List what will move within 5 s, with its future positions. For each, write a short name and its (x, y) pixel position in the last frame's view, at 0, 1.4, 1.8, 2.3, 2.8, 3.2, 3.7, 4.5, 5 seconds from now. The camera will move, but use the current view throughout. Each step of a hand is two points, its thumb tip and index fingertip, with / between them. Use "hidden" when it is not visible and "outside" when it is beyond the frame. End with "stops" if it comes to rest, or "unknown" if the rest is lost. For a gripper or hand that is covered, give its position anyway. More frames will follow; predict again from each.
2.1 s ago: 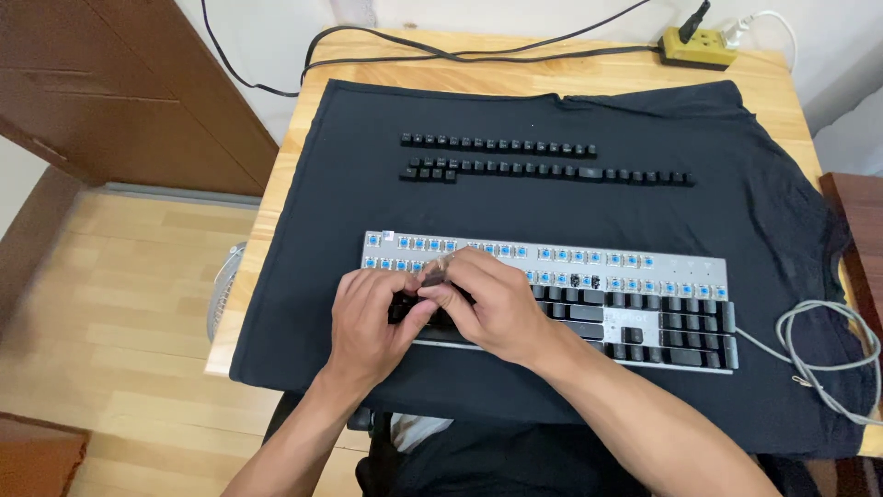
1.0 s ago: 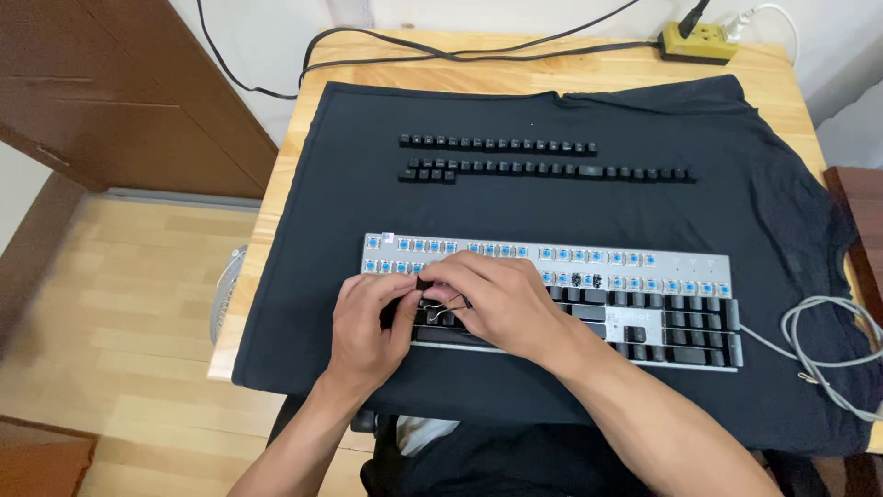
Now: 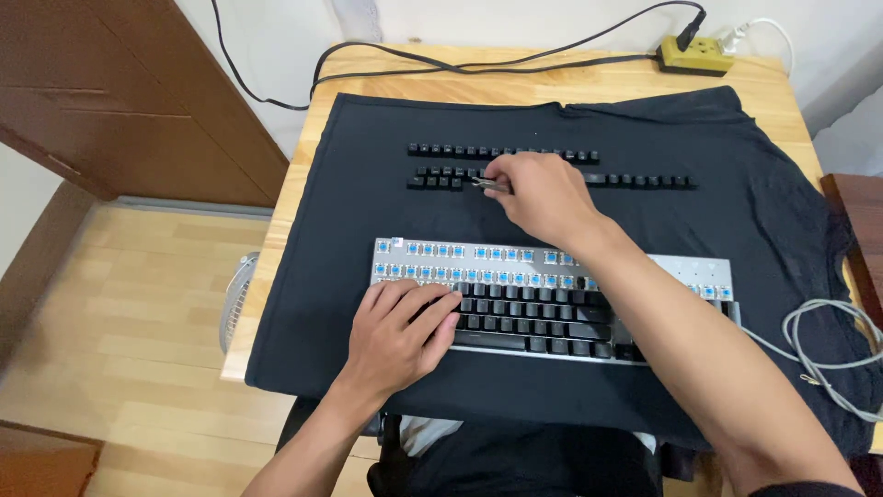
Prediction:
metal keycap puller: (487, 182) (476, 187) (497, 244) (489, 255) (449, 282) (463, 278) (469, 302) (481, 295) (472, 324)
left hand: (455, 313)/(461, 298) (478, 323)/(473, 287) (464, 312)/(466, 286) (455, 307)/(454, 286) (450, 303)/(442, 286) (452, 301)/(449, 281) (458, 302)/(444, 291) (451, 293)/(443, 277) (440, 297)/(440, 284)
right hand: (499, 195)/(491, 178) (507, 217)/(477, 188) (486, 263)/(487, 244) (476, 269)/(478, 252) (456, 289)/(444, 277) (463, 284)/(456, 277) (460, 303)/(452, 297) (459, 288)/(452, 282) (456, 307)/(446, 297)

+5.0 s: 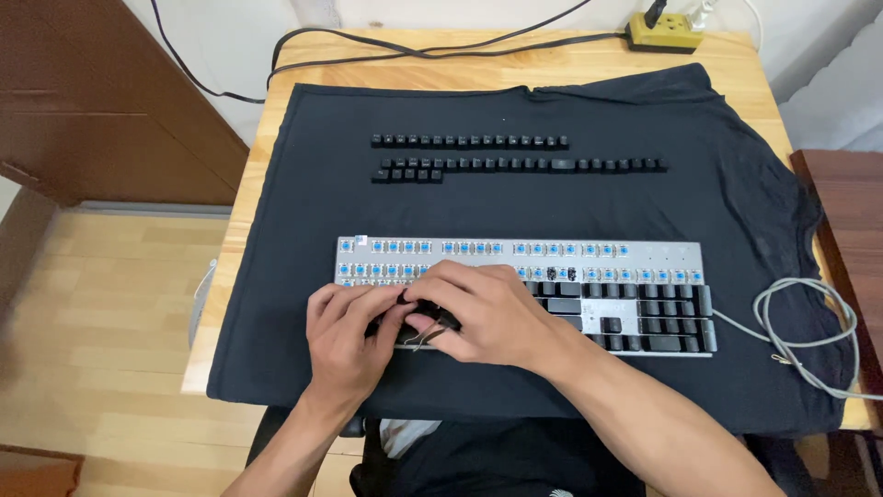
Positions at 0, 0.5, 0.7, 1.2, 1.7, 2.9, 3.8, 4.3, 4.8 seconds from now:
metal keycap puller: (433, 326) (439, 308) (458, 277) (464, 174) (438, 178) (472, 252) (481, 245) (461, 266) (438, 280)
black keycap: (404, 297) (417, 282) (438, 252) hidden hidden (452, 174) stops
left hand: (403, 298)/(401, 284) (407, 305)/(403, 276) (429, 317)/(427, 287) (430, 322)/(434, 299) (429, 322)/(435, 299) (450, 314)/(443, 282) (439, 313)/(438, 285) (437, 311)/(432, 284) (434, 310)/(425, 284)
right hand: (416, 309)/(404, 300) (420, 284)/(405, 271) (438, 267)/(431, 249) (477, 184)/(471, 171) (456, 187)/(452, 167) (463, 261)/(454, 252) (461, 264)/(465, 252) (452, 276)/(449, 263) (437, 293)/(431, 274)

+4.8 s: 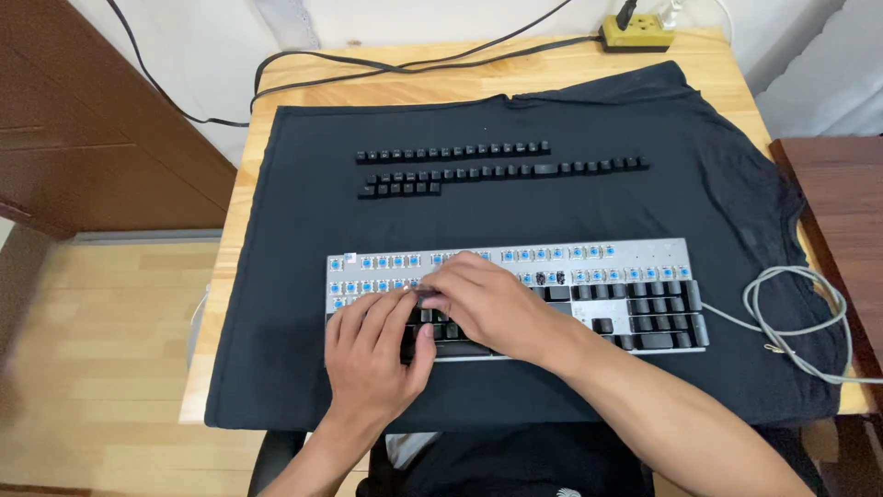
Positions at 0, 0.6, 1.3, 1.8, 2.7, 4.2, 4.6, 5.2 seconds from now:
metal keycap puller: (426, 293) (440, 300) (434, 303) (437, 299) (442, 337) stops
left hand: (424, 322)/(414, 297) (430, 323)/(411, 292) (430, 326)/(413, 317) (421, 324)/(410, 311) (412, 321)/(404, 312) (420, 320)/(409, 304) stops
right hand: (426, 306)/(420, 287) (427, 313)/(421, 305) (423, 315)/(419, 312) (424, 308)/(417, 300) stops

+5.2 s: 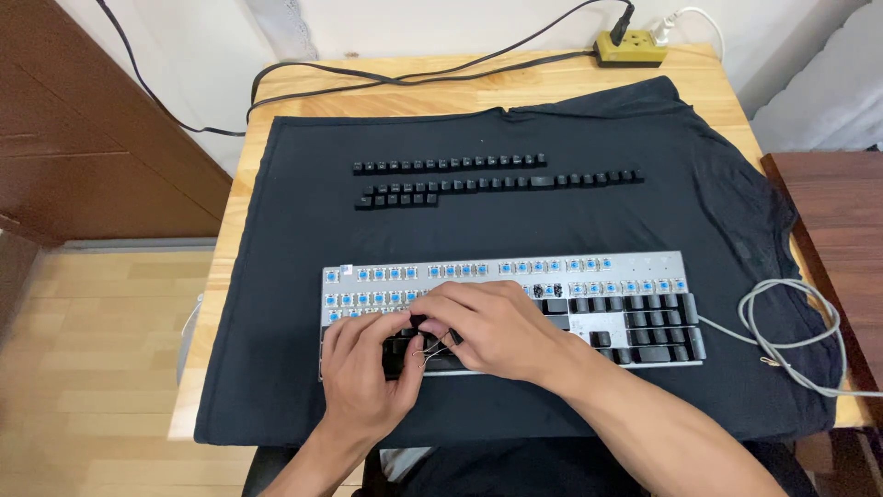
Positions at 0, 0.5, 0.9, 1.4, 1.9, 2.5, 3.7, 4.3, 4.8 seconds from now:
metal keycap puller: (440, 344) (458, 302) (450, 204) (442, 207) (441, 208) (473, 278) (493, 265) (460, 317) (470, 310)
black keycap: (417, 320) (439, 273) hidden hidden hidden (443, 200) stops
left hand: (415, 335)/(405, 317) (417, 337)/(414, 318) (425, 342)/(428, 328) (428, 339)/(429, 326) (452, 352)/(445, 316) (459, 352)/(449, 312) (446, 343)/(433, 309) (449, 339)/(430, 323) (431, 331)/(428, 303)
right hand: (430, 315)/(415, 311) (450, 283)/(436, 271) (456, 207)/(452, 194) (452, 210)/(442, 196) (454, 223)/(440, 196) (459, 301)/(476, 298) (470, 282)/(462, 283) (439, 331)/(437, 323) (442, 321)/(440, 305)

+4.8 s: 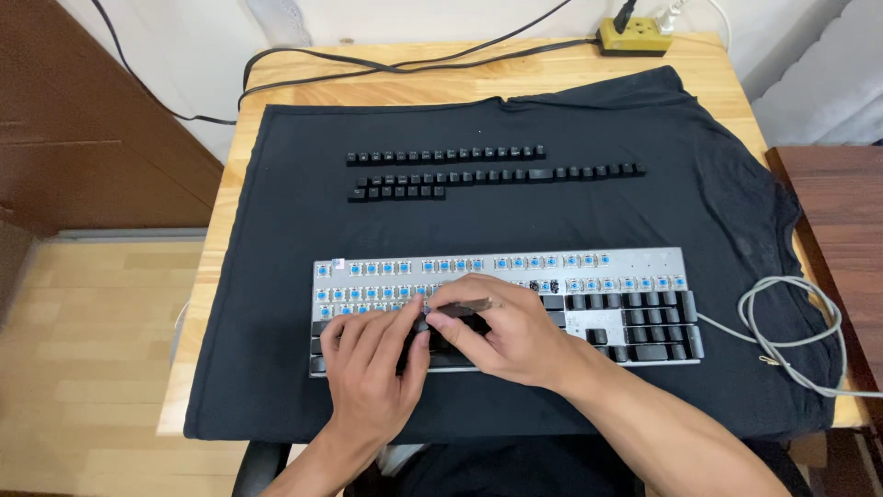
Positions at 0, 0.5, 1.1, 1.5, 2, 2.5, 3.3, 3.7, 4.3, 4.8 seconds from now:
metal keycap puller: (462, 308) (463, 364) (454, 345) (475, 312) (478, 188) (453, 177) (460, 223) (487, 272) (443, 317) (448, 307)
black keycap: hidden (420, 329) (424, 322) (447, 286) hidden hidden (452, 192) stops
left hand: (423, 328)/(420, 300) (418, 330)/(414, 319) (416, 330)/(411, 315) (459, 355)/(452, 321) (463, 359)/(450, 315) (460, 359)/(447, 316) (469, 331)/(464, 303) (458, 335)/(455, 307) (447, 328)/(437, 308) (446, 326)/(439, 307)
right hand: (433, 319)/(431, 303) (434, 341)/(423, 331) (430, 325)/(424, 313) (454, 292)/(449, 276) (471, 204)/(474, 195) (457, 198)/(457, 187) (488, 252)/(469, 229) (480, 292)/(479, 272) (446, 323)/(433, 315) (448, 318)/(445, 307)

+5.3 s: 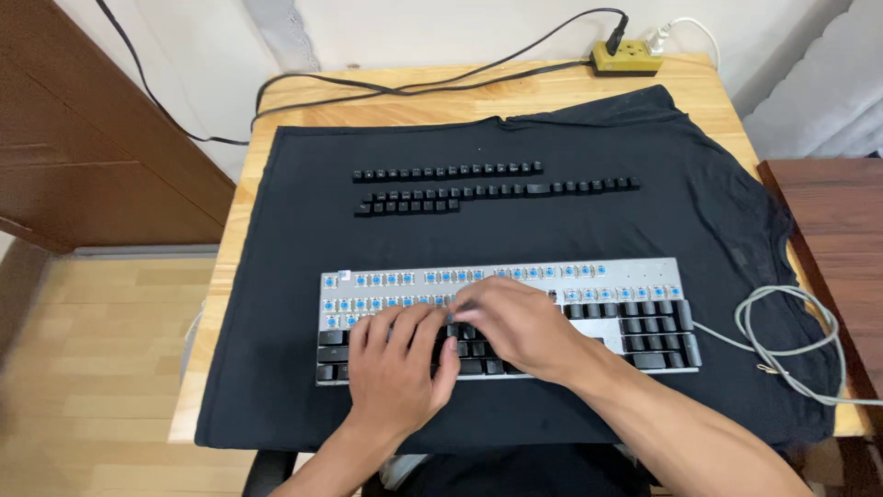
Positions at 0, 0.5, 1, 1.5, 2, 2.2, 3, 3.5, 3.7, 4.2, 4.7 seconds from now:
metal keycap puller: (462, 306) (471, 321) (464, 315) (472, 313) (491, 320) (490, 356) (485, 350) (482, 347) (486, 320) (516, 190) (477, 199)
black keycap: hidden hidden hidden hidden (439, 327) (440, 326) (444, 327) (446, 327) (459, 297) hidden hidden
left hand: (451, 335)/(445, 313) (458, 335)/(440, 324) (459, 339)/(440, 334) (442, 336)/(442, 319) (445, 333)/(443, 317) (439, 332)/(437, 313) (438, 332)/(439, 312) (437, 333)/(440, 312) (445, 339)/(444, 312) (448, 343)/(455, 327) (448, 345)/(454, 327)
right hand: (464, 314)/(454, 308) (456, 330)/(450, 327) (454, 333)/(452, 329) (454, 327)/(452, 312) (508, 304)/(496, 332) (460, 328)/(450, 319) (452, 334)/(445, 317) (452, 331)/(446, 317) (466, 307)/(458, 288) (501, 197)/(502, 183) (476, 203)/(477, 194)

